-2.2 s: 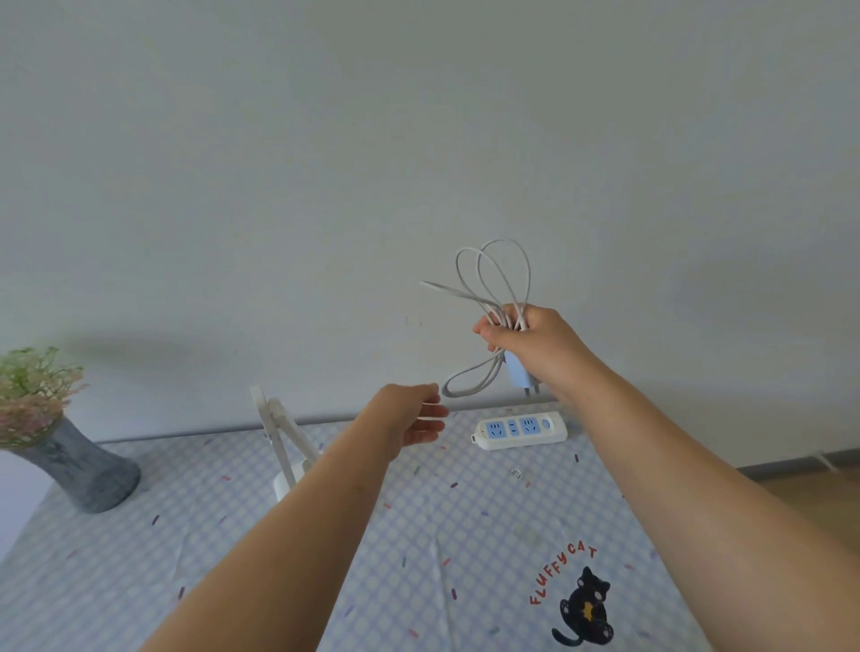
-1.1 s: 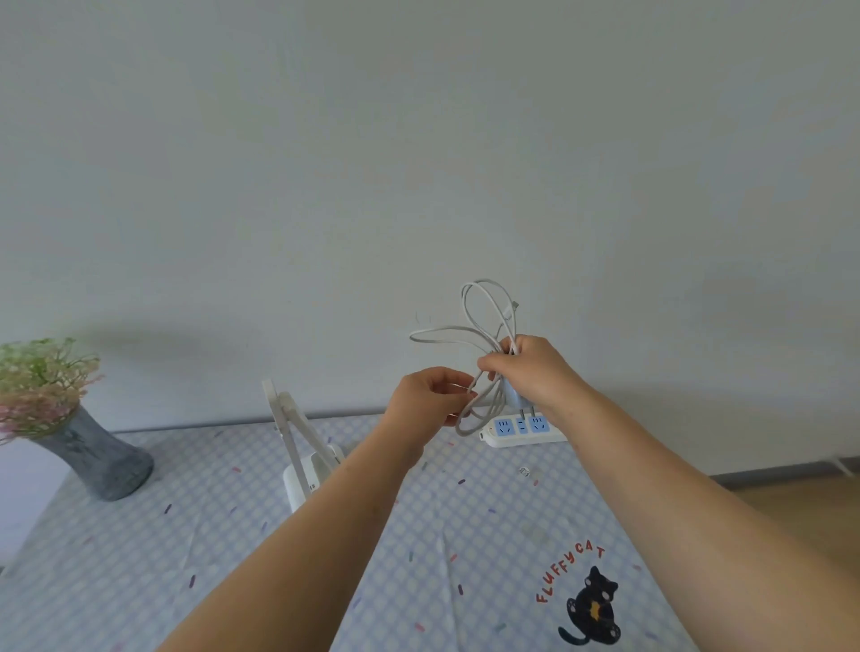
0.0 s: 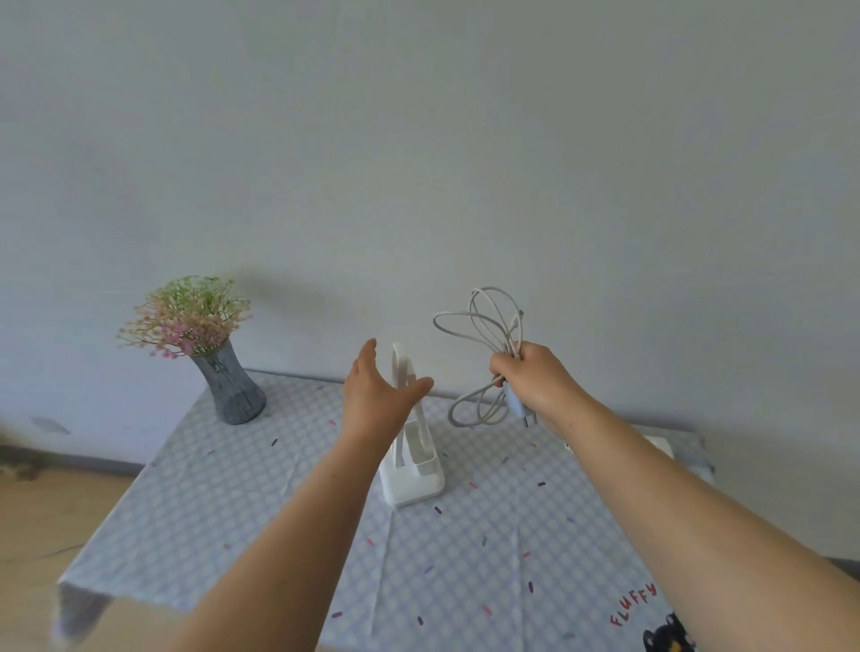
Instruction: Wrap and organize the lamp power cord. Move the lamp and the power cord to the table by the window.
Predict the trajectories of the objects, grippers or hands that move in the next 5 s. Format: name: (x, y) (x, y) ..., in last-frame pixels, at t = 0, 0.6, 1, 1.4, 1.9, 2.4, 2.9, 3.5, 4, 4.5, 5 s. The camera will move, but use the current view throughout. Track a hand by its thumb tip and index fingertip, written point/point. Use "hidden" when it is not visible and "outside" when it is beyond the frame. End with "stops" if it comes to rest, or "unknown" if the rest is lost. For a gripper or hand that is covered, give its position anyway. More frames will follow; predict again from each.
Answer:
white folding desk lamp: (414, 437) (409, 428) (411, 429) (400, 432) (365, 441) (283, 505) (1, 575) outside outside outside outside
white power cord with pale blue plug: (494, 358) (478, 380) (475, 384) (469, 391) (437, 389) (365, 425) (133, 469) outside outside outside outside
left hand: (429, 378)/(371, 338) (438, 398)/(411, 367) (431, 406)/(419, 389) (417, 409)/(409, 393) (378, 407)/(363, 393) (292, 455)/(273, 441) (38, 514)/(14, 504) outside outside outside outside
right hand: (496, 362)/(494, 372) (479, 386)/(481, 397) (477, 390)/(478, 401) (470, 396)/(472, 403) (438, 393)/(441, 403) (365, 429)/(368, 437) (131, 476)/(137, 483) outside outside outside outside

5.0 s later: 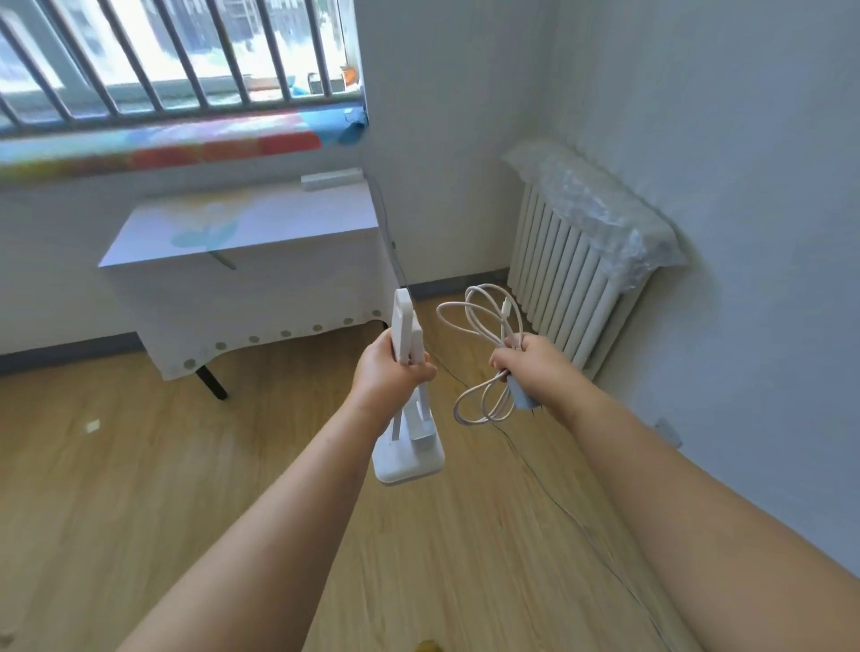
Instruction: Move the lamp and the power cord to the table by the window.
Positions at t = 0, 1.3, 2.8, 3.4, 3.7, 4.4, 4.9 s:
white folding desk lamp: (410, 397) (304, 214) (249, 143) (246, 145) (234, 145) stops
white power cord with pale blue plug: (494, 354) (347, 194) (286, 140) (283, 141) (275, 142) stops
left hand: (438, 364)/(421, 344) (314, 197)/(306, 190) (258, 137)/(252, 131) (254, 139)/(248, 136) (242, 140)/(238, 136) (236, 139)/(232, 138) (232, 149)/(227, 150)
right hand: (492, 359)/(490, 360) (348, 196)/(347, 198) (288, 143)/(286, 142) (285, 145)/(285, 142) (277, 146)/(276, 143) stops

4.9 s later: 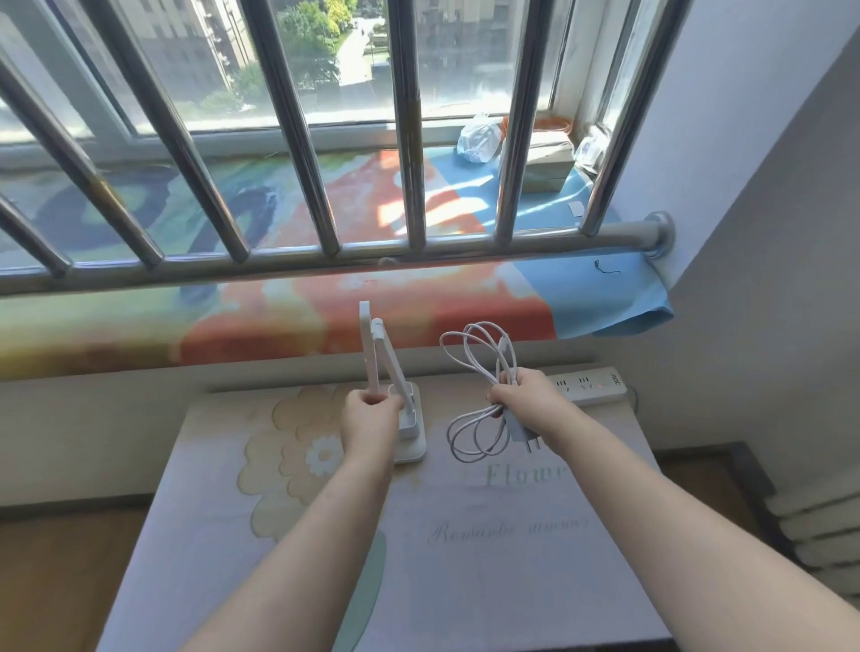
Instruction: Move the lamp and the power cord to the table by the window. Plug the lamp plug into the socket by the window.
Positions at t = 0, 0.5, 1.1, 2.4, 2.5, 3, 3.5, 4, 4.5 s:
white power cord with pale blue plug: (489, 390) (507, 425) (507, 486) (509, 485) (510, 484) (506, 478) (517, 481) (533, 476) (539, 473)
left hand: (397, 401)/(387, 401) (494, 397)/(491, 392) (481, 466)/(481, 457) (489, 431)/(501, 437) (492, 429)/(505, 438) (518, 432)/(528, 434) (560, 440)/(557, 442) (528, 422)/(525, 413) (526, 434)/(534, 423)
right hand: (494, 397)/(493, 396) (509, 435)/(510, 437) (504, 487)/(515, 492) (549, 473)/(522, 449) (552, 473)/(528, 450) (568, 451)/(550, 437) (563, 441)/(550, 420) (556, 434)/(554, 405) (565, 422)/(569, 400)

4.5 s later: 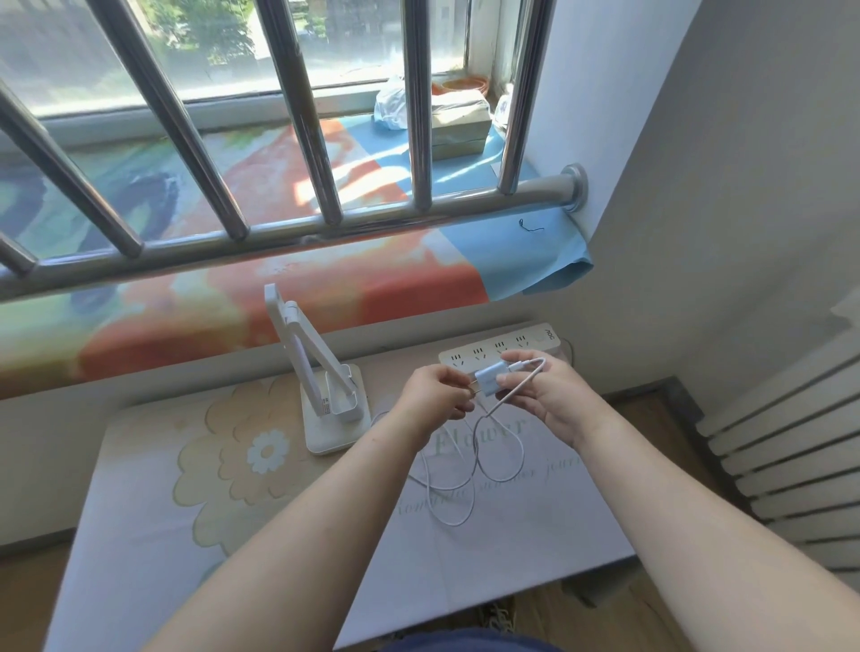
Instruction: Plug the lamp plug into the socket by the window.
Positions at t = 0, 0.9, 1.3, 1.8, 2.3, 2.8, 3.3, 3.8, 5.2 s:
white power cord with pale blue plug: (477, 434) (483, 422) (485, 420) (489, 418) (487, 413) (478, 411) (479, 411) (481, 417) (470, 410)
left hand: (462, 398)/(469, 387) (439, 370)/(455, 365) (444, 364)/(457, 351) (447, 369)/(455, 347) (449, 372)/(456, 350) (453, 369)/(458, 353) (451, 369)/(459, 355) (462, 361)/(462, 359) (412, 371)/(428, 351)
right hand: (497, 381)/(500, 360) (519, 355)/(518, 341) (520, 355)/(525, 336) (513, 335)/(520, 324) (508, 329)/(517, 330) (488, 329)/(506, 326) (488, 329)/(506, 325) (489, 336)/(504, 332) (484, 323)/(504, 320)

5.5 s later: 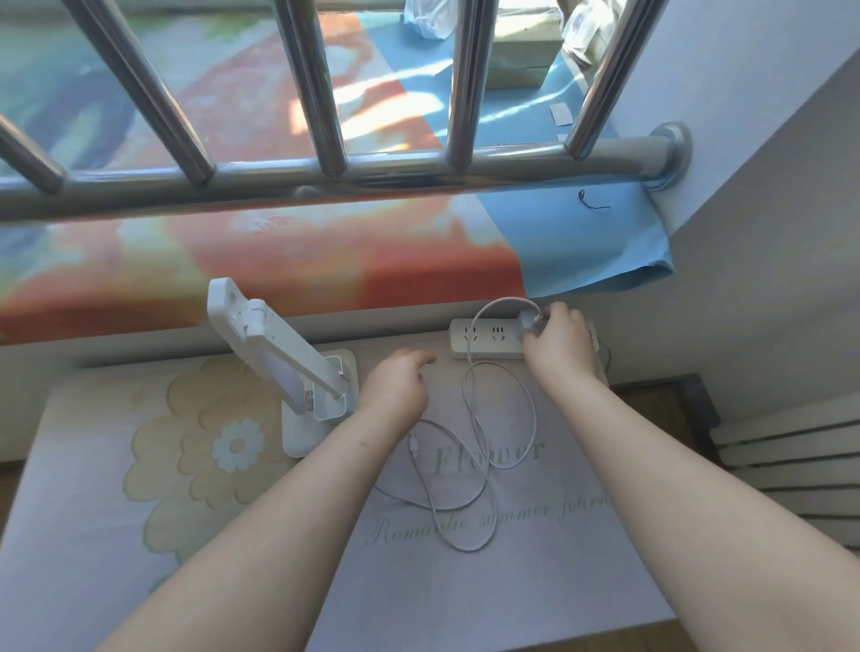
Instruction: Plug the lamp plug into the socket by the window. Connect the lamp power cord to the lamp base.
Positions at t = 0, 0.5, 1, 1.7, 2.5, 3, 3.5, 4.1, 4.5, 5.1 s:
white folding desk lamp: (290, 368) (290, 368) (290, 368) (290, 368) (290, 368) (297, 377) (294, 374) (240, 376) (227, 392) (225, 397)
white power cord with pale blue plug: (478, 433) (471, 453) (472, 416) (477, 432) (470, 430) (466, 431) (469, 427) (464, 426) (468, 426) (469, 418)
left hand: (408, 372)/(430, 350) (385, 412)/(406, 386) (353, 455)/(381, 426) (351, 460)/(376, 434) (322, 442)/(341, 422) (337, 400)/(277, 380) (336, 374)/(311, 370) (296, 377)/(279, 380) (277, 378)/(276, 384) (281, 384)/(279, 384)
right hand: (533, 328)/(547, 316) (492, 381)/(484, 367) (418, 449)/(426, 436) (415, 455)/(424, 436) (409, 440)/(409, 435) (401, 410)/(393, 410) (396, 397)/(382, 397) (402, 401)/(379, 399) (378, 381)/(380, 388) (394, 380)/(369, 377)

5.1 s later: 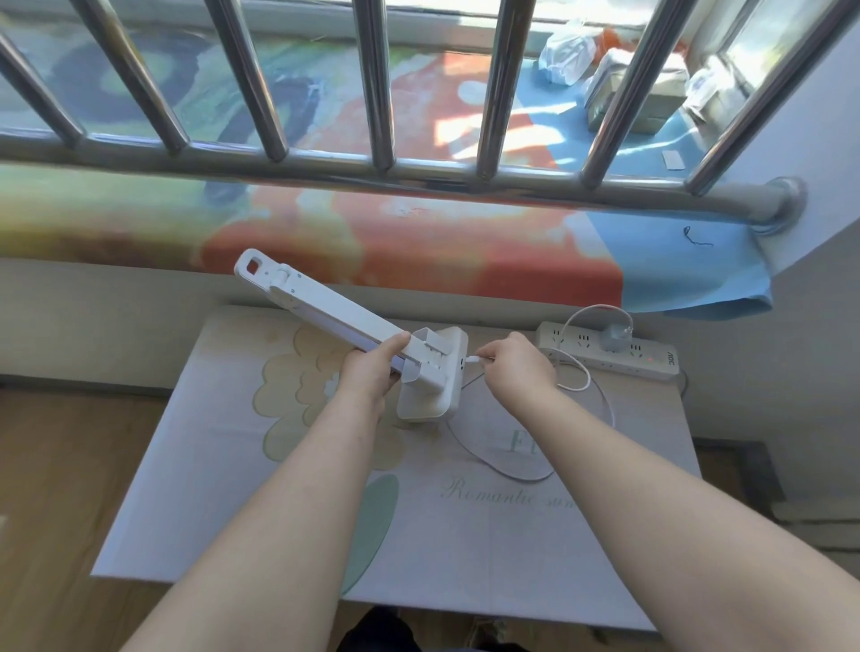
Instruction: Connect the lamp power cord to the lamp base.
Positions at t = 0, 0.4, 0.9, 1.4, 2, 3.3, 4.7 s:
white folding desk lamp: (372, 336) (369, 340) (368, 338) (368, 338) (373, 339) (372, 318) (376, 329)
white power cord with pale blue plug: (562, 401) (560, 398) (555, 396) (553, 393) (558, 401) (540, 388) (534, 382)
left hand: (408, 339)/(400, 341) (402, 340)/(397, 344) (403, 338)/(397, 342) (403, 338)/(398, 341) (410, 341)/(406, 342) (405, 322)/(385, 323) (395, 366)/(380, 346)
right hand: (497, 357)/(472, 352) (492, 358)/(469, 353) (489, 357)/(474, 359) (489, 360)/(476, 363) (496, 364)/(483, 368) (477, 368)/(454, 350) (410, 393)/(424, 363)

